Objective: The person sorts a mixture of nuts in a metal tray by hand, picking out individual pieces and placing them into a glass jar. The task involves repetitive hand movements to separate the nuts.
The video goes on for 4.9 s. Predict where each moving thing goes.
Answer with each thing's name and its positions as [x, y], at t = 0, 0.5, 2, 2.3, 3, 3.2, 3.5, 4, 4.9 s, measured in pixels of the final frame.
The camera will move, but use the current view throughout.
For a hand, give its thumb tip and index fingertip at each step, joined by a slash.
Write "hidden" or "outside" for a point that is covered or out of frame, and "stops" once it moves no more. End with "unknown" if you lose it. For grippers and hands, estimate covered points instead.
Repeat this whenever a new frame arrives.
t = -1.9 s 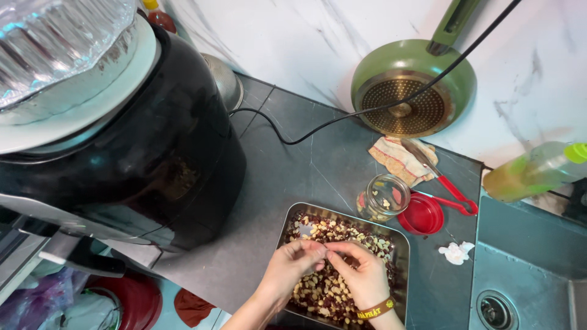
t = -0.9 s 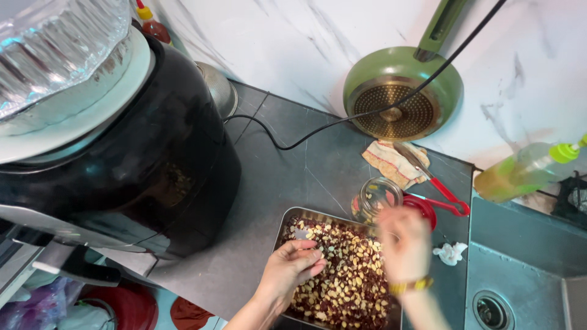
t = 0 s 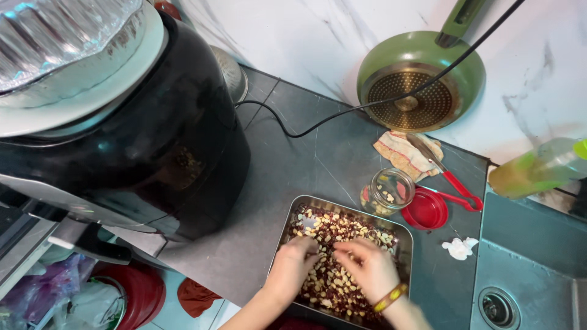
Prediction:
peanut: hidden [326, 242] [335, 252] [357, 246] hidden hidden hidden hidden hidden
peanut: hidden hidden hidden hidden hidden hidden [324, 252] [331, 248] [399, 185]
left hand: [318, 259]/[319, 253] [324, 245]/[327, 236] [335, 253]/[340, 255] [339, 254]/[339, 252] [323, 264]/[320, 254] [296, 273]/[309, 255] [325, 252]/[323, 249] [332, 242]/[326, 254] [324, 243]/[335, 240]
right hand: [336, 254]/[334, 247] [329, 255]/[329, 243] [344, 253]/[337, 248] [363, 247]/[355, 241] [402, 191]/[403, 190] [388, 186]/[384, 179] [326, 261]/[324, 246] [330, 257]/[331, 250] [399, 196]/[405, 194]

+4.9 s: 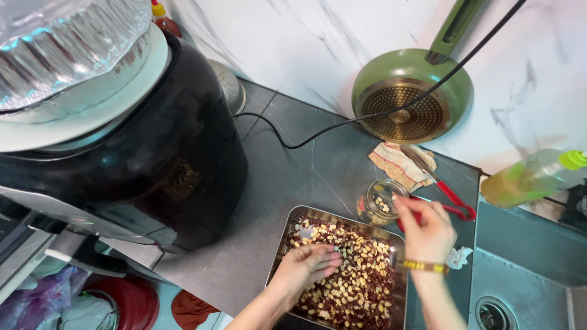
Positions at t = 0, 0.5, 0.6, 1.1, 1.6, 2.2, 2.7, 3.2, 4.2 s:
left hand: [322, 252]/[333, 249] [319, 236]/[338, 242] [326, 248]/[330, 241] [335, 268]/[339, 256] [328, 257]/[334, 253] [331, 258]/[334, 260] [329, 250]/[329, 260] [331, 257]/[332, 266] [311, 279]/[312, 269]
right hand: [394, 205]/[400, 203] [329, 260]/[328, 255] [339, 255]/[341, 251] [338, 262]/[341, 284] [341, 262]/[334, 254] [337, 265]/[335, 255] [340, 258]/[333, 249] [339, 263]/[334, 258] [395, 214]/[402, 199]

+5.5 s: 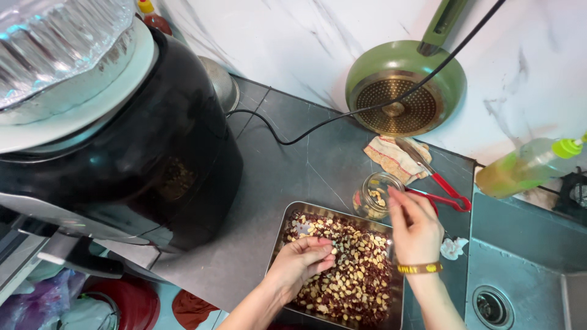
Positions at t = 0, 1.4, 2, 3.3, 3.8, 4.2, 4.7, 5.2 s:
left hand: [330, 251]/[331, 243] [325, 243]/[320, 234] [314, 254]/[313, 247] [336, 255]/[336, 251] [329, 244]/[329, 243] [307, 274]/[309, 265] [325, 251]/[321, 241] [326, 249]/[326, 246]
right hand: [390, 201]/[392, 189] [354, 229]/[353, 221] [339, 278]/[340, 268] [342, 249]/[336, 251] [357, 242]/[357, 234] [386, 226]/[380, 222] [335, 265]/[337, 250] [334, 258]/[337, 249]

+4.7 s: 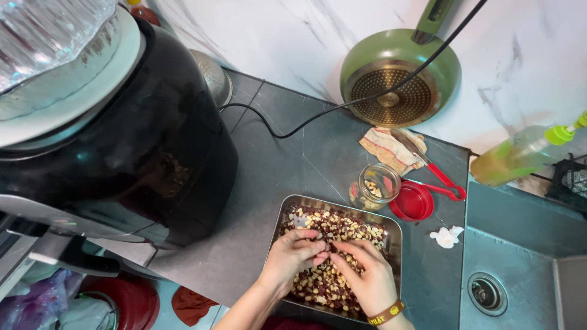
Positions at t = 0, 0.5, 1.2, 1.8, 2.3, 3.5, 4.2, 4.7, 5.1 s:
peanut: [327, 245] [328, 244] [329, 250] [334, 246] [329, 248] [338, 246] [336, 246] [345, 249] hidden
left hand: [322, 245]/[318, 235] [323, 242]/[323, 239] [330, 251]/[336, 253] [332, 248]/[338, 252] [325, 239]/[328, 244] [337, 251]/[340, 250] [334, 247]/[340, 254] [341, 252]/[338, 249] [325, 244]/[324, 242]
right hand: [333, 258]/[334, 243] [331, 251]/[334, 242] [336, 257]/[329, 242] [338, 249]/[336, 244] [332, 257]/[335, 248] [343, 251]/[342, 237] [340, 251]/[343, 234] [351, 244]/[343, 248] [401, 203]/[374, 204]

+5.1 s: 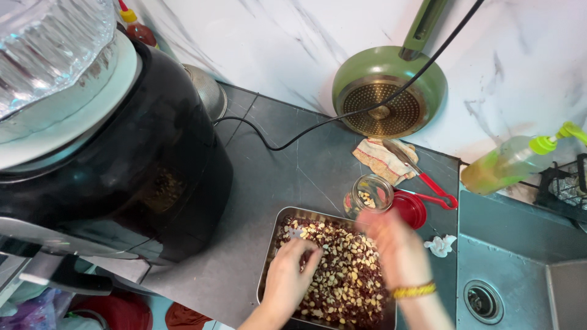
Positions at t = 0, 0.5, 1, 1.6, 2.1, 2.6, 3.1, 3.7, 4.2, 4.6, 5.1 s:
peanut: hidden hidden [326, 263] [328, 267] [337, 269] [337, 262] hidden hidden hidden hidden hidden
left hand: [320, 254]/[319, 252] [311, 270]/[311, 267] [325, 258]/[328, 251] [330, 267]/[331, 269] [334, 271]/[337, 274] [333, 265]/[336, 258] [325, 265]/[319, 264] [312, 262]/[312, 259] [304, 261]/[306, 247] [334, 272]/[336, 263] [328, 259]/[331, 259]
right hand: [393, 212]/[367, 213] [335, 298]/[340, 283] [326, 273]/[329, 258] [332, 273]/[328, 264] [342, 270]/[336, 262] [350, 262]/[342, 259] [374, 214]/[375, 215] [329, 277]/[327, 262] [319, 259]/[321, 254] [335, 268]/[329, 266] [336, 264]/[328, 250]

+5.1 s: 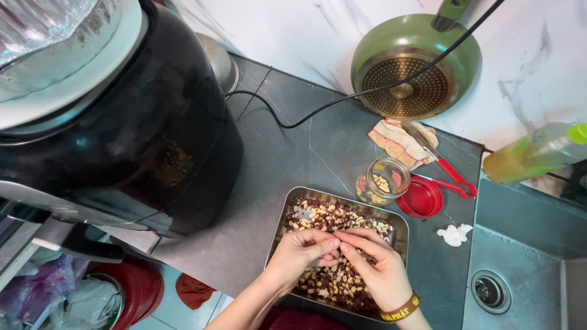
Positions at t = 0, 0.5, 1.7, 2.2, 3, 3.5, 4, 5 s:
peanut: [338, 240] [341, 243] [394, 174] hidden hidden hidden hidden hidden
peanut: hidden hidden hidden hidden [333, 243] [336, 239] [338, 234] [320, 239]
left hand: [337, 243]/[339, 243] [340, 244]/[341, 251] [311, 264]/[311, 248] [308, 233]/[311, 220] [335, 251]/[338, 236] [333, 241]/[338, 242] [331, 240]/[336, 238] [299, 209]/[336, 213]
right hand: [345, 248]/[336, 234] [346, 248]/[344, 243] [395, 184]/[403, 171] [319, 259]/[317, 250] [336, 247]/[331, 238] [341, 248]/[335, 233] [345, 238]/[339, 230] [314, 247]/[324, 231]

